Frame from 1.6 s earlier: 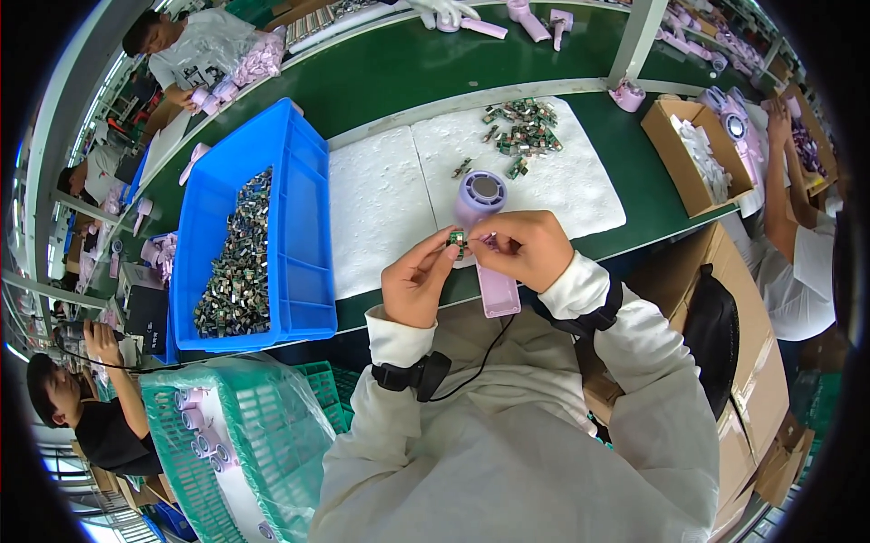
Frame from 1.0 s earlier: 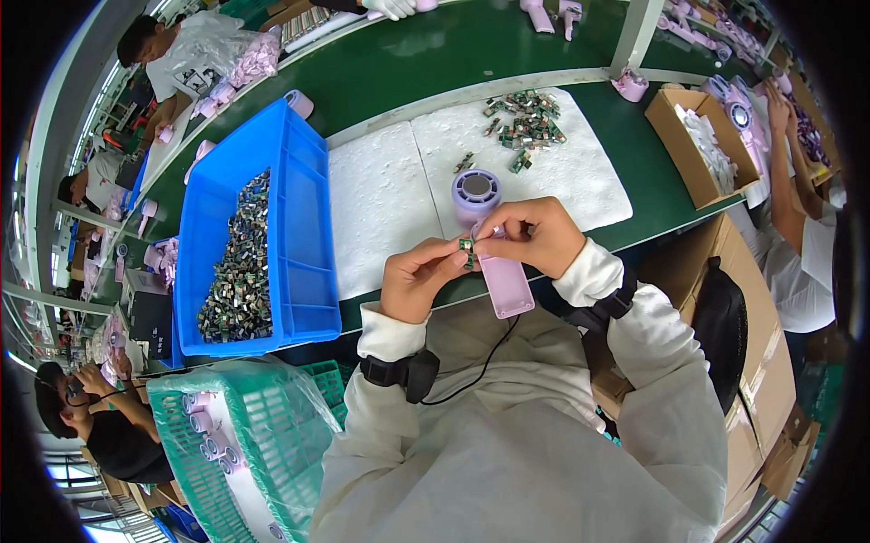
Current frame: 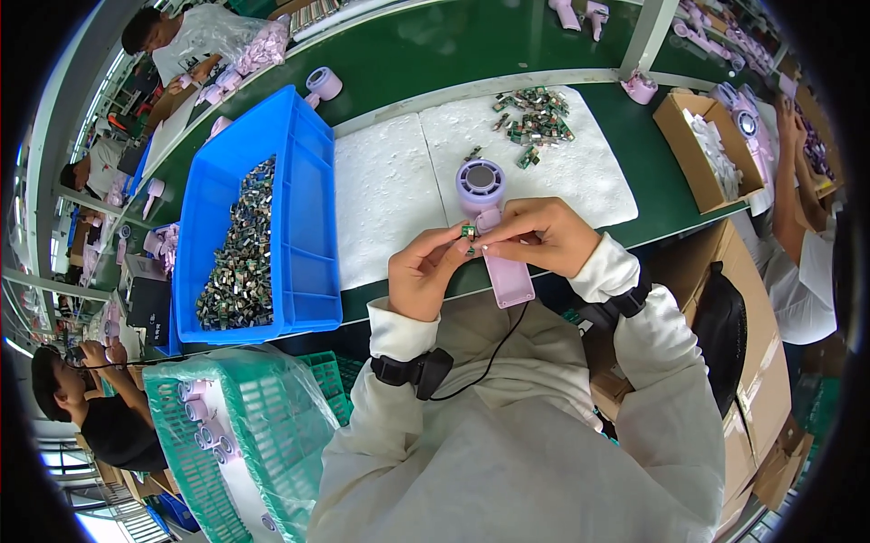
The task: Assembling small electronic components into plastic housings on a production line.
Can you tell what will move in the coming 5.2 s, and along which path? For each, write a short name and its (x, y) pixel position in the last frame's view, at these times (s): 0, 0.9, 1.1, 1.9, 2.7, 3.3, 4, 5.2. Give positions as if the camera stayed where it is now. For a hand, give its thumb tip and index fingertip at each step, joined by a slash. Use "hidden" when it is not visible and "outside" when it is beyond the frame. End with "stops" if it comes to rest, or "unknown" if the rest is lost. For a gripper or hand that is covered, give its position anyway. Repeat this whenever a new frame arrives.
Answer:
pink handheld fan housing: (495, 229) (495, 230) (495, 226) (481, 78) (561, 57) stops
pink handheld fan housing: (319, 88) (319, 88) (319, 88) (319, 88) (377, 77) (334, 213) (454, 197) (462, 213)
small green circuit board: (473, 153) (473, 153) (473, 153) hidden (406, 207) (380, 220) (442, 250) (434, 207)
left hand: (462, 249)/(463, 226) (469, 256)/(469, 229) (473, 255)/(476, 228) (478, 191)/(480, 184) (413, 228)/(410, 210) (409, 229)/(389, 204) (447, 268)/(448, 240) (438, 219)/(431, 200)
right hand: (497, 255)/(480, 242) (490, 247)/(492, 238) (488, 249)/(490, 239) (546, 58)/(538, 56) (393, 67)/(401, 37) (470, 174)/(451, 135) (472, 221)/(459, 212) (460, 222)/(456, 206)

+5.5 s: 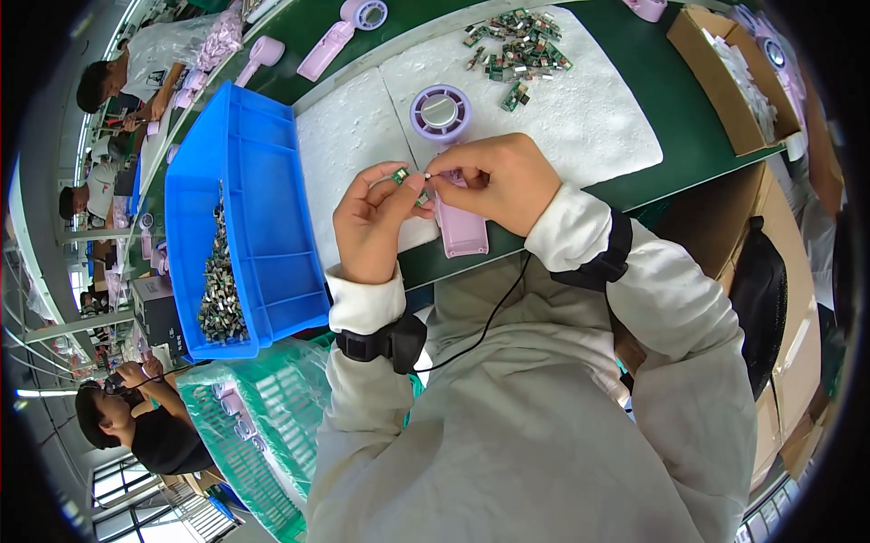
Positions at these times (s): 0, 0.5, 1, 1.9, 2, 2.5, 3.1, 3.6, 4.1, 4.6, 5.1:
pink handheld fan housing: (451, 172) (452, 174) (454, 181) (453, 186) (451, 187) (458, 187) (457, 180) (457, 179) (463, 181) (462, 174) (478, 169)
small green circuit board: (404, 179) (412, 198) (426, 184) (434, 190) (430, 193) (434, 192) (431, 179) (432, 178) (442, 181) (444, 179) hidden
left hand: (416, 184)/(404, 164) (429, 195)/(411, 174) (425, 199)/(415, 160) (426, 206)/(426, 182) (423, 210)/(426, 185) (425, 207)/(431, 183) (426, 196)/(427, 172) (427, 188)/(427, 163) (438, 199)/(438, 173) (436, 202)/(432, 174) (460, 198)/(448, 168)
right hand: (442, 190)/(434, 171) (446, 192)/(437, 177) (450, 183)/(451, 171) (455, 193)/(453, 178) (455, 193)/(453, 180) (452, 192)/(452, 179) (453, 185)/(450, 175) (465, 198)/(455, 189) (462, 184)/(464, 170) (463, 184)/(456, 172) (478, 174)/(483, 171)

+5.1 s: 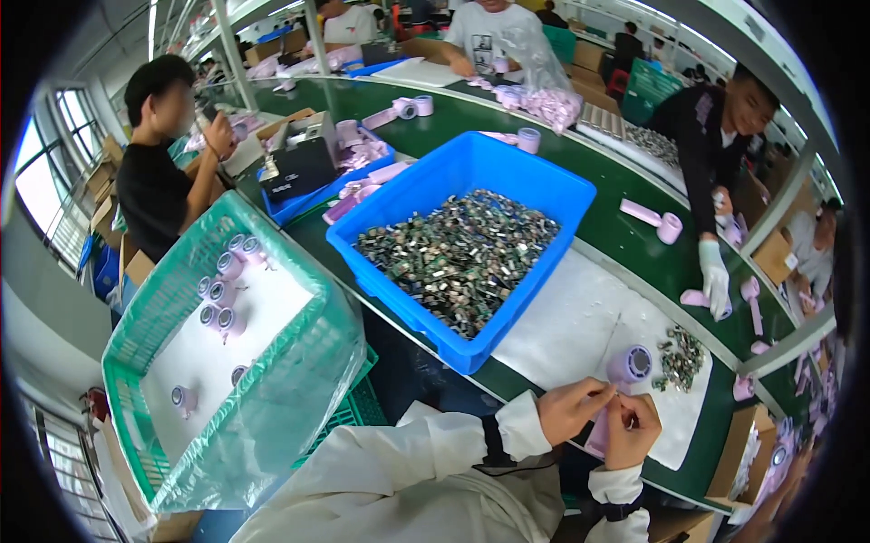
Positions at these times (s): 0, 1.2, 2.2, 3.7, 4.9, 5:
pink handheld fan housing: (614, 396) (704, 276) (722, 292) stops
pink handheld fan housing: (652, 220) (652, 220) (671, 208) (633, 401) (616, 396) (617, 393)
small green circuit board: hidden hidden hidden (589, 406) (572, 427) (573, 425)
left hand: (594, 400)/(615, 384) (650, 401)/(651, 391) (571, 359)/(582, 345) (585, 409)/(601, 404) (567, 433)/(578, 421) (568, 432)/(580, 420)
right hand: (612, 399)/(616, 401) (690, 272)/(692, 270) (695, 242)/(708, 225) (647, 373)/(666, 362) (607, 399)/(611, 388) (608, 397)/(611, 386)

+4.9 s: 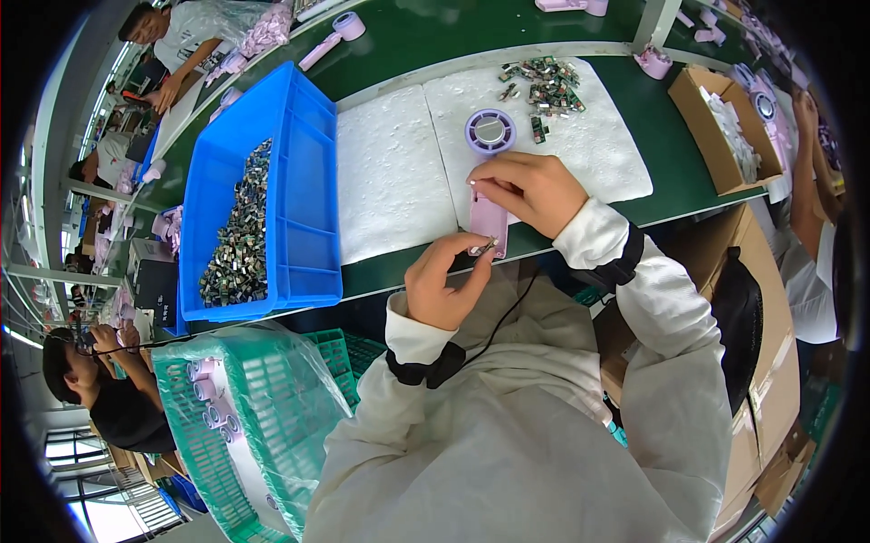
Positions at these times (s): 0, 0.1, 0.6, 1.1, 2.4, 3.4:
small green circuit board: (481, 248) (481, 245) (486, 250) (442, 194) (468, 189) (463, 185)
left hand: (485, 257)/(480, 239) (485, 255)/(479, 236) (486, 256)/(480, 238) (458, 208)/(446, 189) (465, 197)/(463, 180) (461, 200)/(460, 174)

